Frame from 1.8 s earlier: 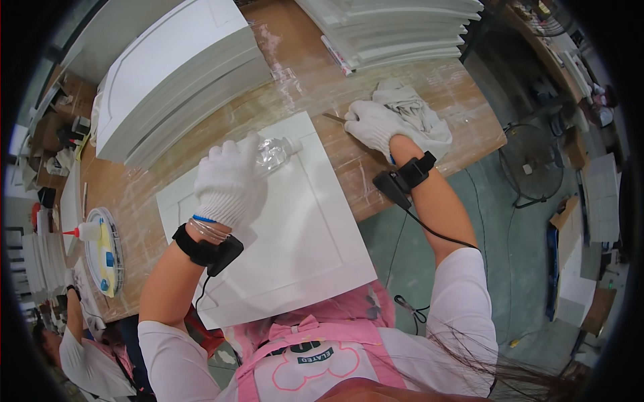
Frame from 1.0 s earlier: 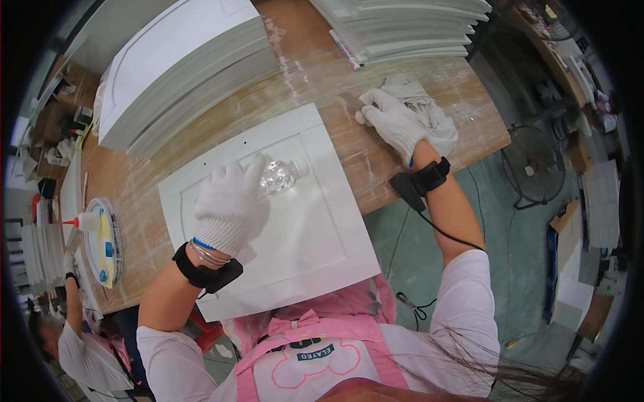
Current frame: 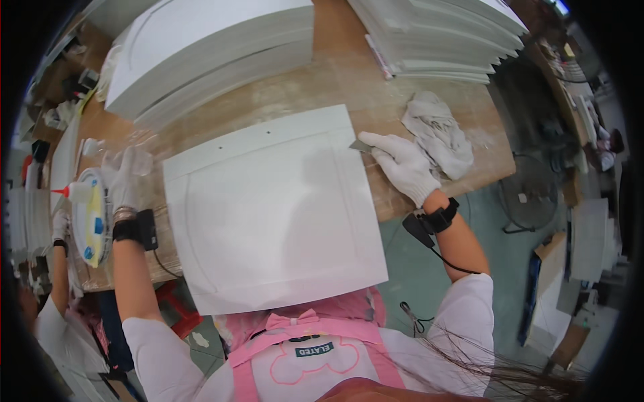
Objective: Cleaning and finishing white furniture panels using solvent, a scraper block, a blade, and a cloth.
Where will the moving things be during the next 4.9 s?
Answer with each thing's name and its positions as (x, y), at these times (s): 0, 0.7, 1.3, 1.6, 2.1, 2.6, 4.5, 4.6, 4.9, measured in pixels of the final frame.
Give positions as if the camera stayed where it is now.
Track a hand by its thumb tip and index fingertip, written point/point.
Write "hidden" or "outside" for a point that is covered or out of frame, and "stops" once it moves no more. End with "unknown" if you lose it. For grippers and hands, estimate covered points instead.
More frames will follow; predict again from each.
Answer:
clear plastic bottle with white cap: (117, 157) (129, 149) stops
thin metal blade: (361, 147) (356, 169) (356, 175) (363, 133) (367, 130) (364, 139) (347, 139) (349, 144) (352, 124)
left hand: (133, 151)/(120, 149) (192, 185)/(177, 164) (192, 184)/(177, 164) (191, 187)/(178, 165) (191, 186)/(178, 164) (191, 187)/(178, 166) (193, 186)/(182, 165) stops
right hand: (377, 152)/(366, 137) (376, 167)/(356, 159) (380, 167)/(358, 159) (377, 137)/(365, 125) (379, 136)/(369, 124) (376, 141)/(367, 134) (357, 146)/(352, 138) (358, 148)/(352, 140) (360, 132)/(353, 119)

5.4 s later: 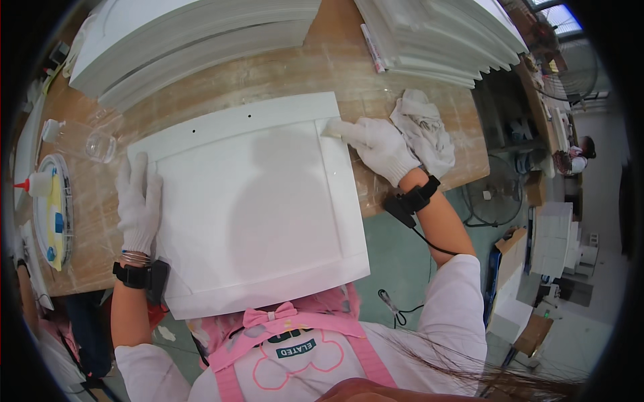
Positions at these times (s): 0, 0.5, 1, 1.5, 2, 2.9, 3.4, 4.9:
thin metal blade: (331, 133) (336, 121) (369, 92) stops
white wiping cloth: (425, 130) (425, 130) (416, 144) (316, 172) (315, 150) (253, 125) (256, 120) (333, 225)
white cabinet door panel: (253, 205) (252, 205) (247, 211) (239, 216) (237, 215) (234, 218) (233, 219) (237, 209)
right hand: (351, 136)/(331, 125) (349, 130)/(335, 114) (416, 134)/(418, 116) (321, 178)/(313, 159) (318, 148)/(311, 131) (253, 130)/(249, 125) (259, 124)/(249, 117) (343, 237)/(327, 216)

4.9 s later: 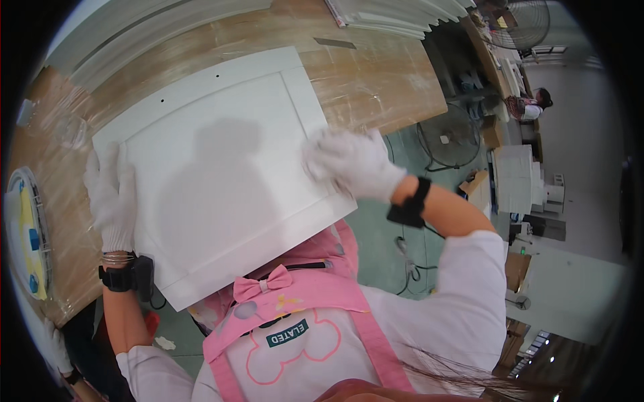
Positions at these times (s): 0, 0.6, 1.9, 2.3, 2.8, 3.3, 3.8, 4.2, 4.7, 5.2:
white wiping cloth: (323, 162) (321, 164) (349, 194) (336, 187) (299, 224) (180, 259) (232, 196) (241, 222) (240, 196) (234, 195)
white cabinet door panel: (220, 169) (224, 169) (221, 171) (223, 170) (225, 175) (208, 176) (208, 171) stops
left hand: (124, 168)/(113, 143) (124, 166)/(114, 142) (122, 166)/(111, 143) (123, 166)/(111, 143) (129, 163)/(115, 141) (152, 285)/(144, 272) (172, 280)/(177, 267) (171, 281)/(175, 266) (175, 287)/(180, 273) (176, 286)/(181, 275)
right hand: (333, 174)/(315, 156) (330, 170)/(314, 160) (354, 205)/(344, 196) (345, 202)/(337, 195) (311, 235)/(295, 231) (191, 270)/(170, 267) (188, 241)/(169, 238) (213, 286)/(201, 284) (188, 245)/(166, 233) (180, 249)/(168, 240)

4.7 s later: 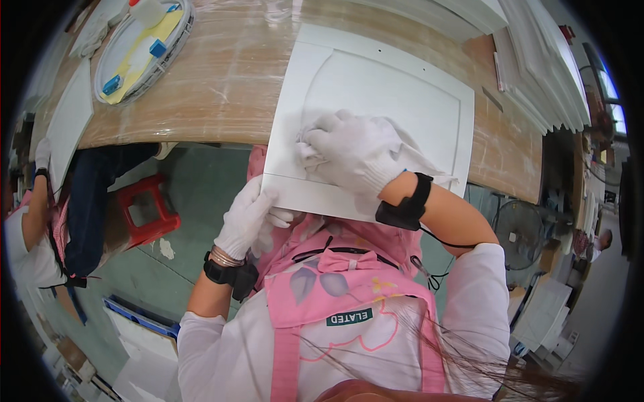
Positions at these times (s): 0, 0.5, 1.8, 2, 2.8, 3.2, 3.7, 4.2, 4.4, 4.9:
white wiping cloth: (397, 151) (390, 148) (392, 148) (393, 148) (385, 146) (374, 119) (386, 118) (456, 130) (488, 144) (522, 143)
white cabinet door panel: (374, 119) (374, 119) (374, 119) (375, 119) (373, 125) (370, 135) (368, 142) (359, 132) (365, 128) (370, 143)
left hand: (271, 186)/(280, 182) (272, 188)/(279, 185) (270, 185)/(276, 184) (270, 184)/(276, 183) (265, 179)/(270, 178) (255, 172)/(241, 155) (288, 164)/(281, 156) (243, 160)/(229, 159) (259, 159)/(244, 156) (275, 167)/(277, 166)
right hand: (322, 158)/(310, 137) (310, 157)/(302, 144) (307, 156)/(301, 140) (308, 159)/(301, 141) (296, 156)/(297, 146) (344, 110)/(347, 108) (353, 83)/(349, 82) (453, 92)/(439, 78) (506, 113)/(499, 101) (489, 146)/(485, 139)

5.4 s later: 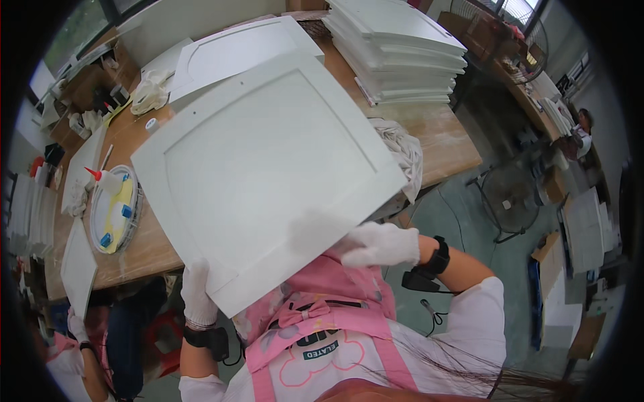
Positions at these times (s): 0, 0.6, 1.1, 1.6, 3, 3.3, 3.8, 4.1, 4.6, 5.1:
thin metal blade: (365, 119) (365, 119) (363, 121) (362, 122) (257, 177) stops
white cabinet door panel: (264, 177) (209, 139) (161, 128) (165, 127) (150, 162) (151, 164) (152, 165) (156, 163) stops
left hand: (199, 261)/(210, 245) (142, 263)/(146, 241) (143, 248)/(129, 235) (168, 243)/(155, 230) (138, 246)/(112, 223) (148, 260)/(119, 235) (157, 269)/(130, 245) (170, 272)/(138, 242) (172, 272)/(141, 238) (175, 263)/(143, 229)
right hand: (342, 259)/(334, 251) (315, 120)/(292, 115) (358, 110)/(359, 106) (364, 126)/(366, 123) (271, 184)/(263, 176) (266, 184)/(258, 175) (271, 188)/(259, 178) stops

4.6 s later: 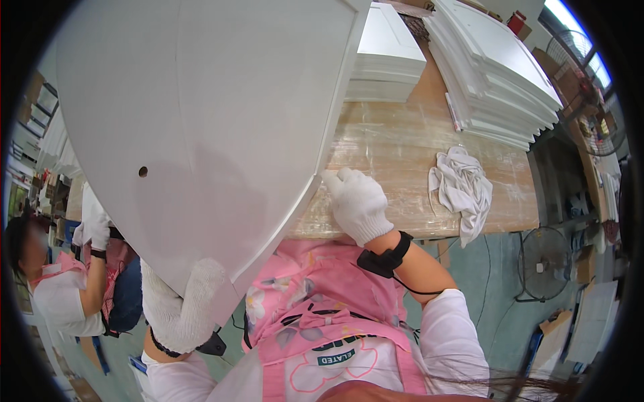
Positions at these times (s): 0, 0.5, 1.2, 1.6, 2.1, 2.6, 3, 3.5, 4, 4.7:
left hand: (202, 271)/(174, 221) (208, 267)/(178, 213) (202, 275)/(172, 223) (204, 275)/(175, 226) (209, 280)/(185, 230) (209, 275)/(185, 224) (213, 267)/(185, 210) (211, 267)/(181, 209) (210, 273)/(176, 218) (207, 277)/(180, 224)

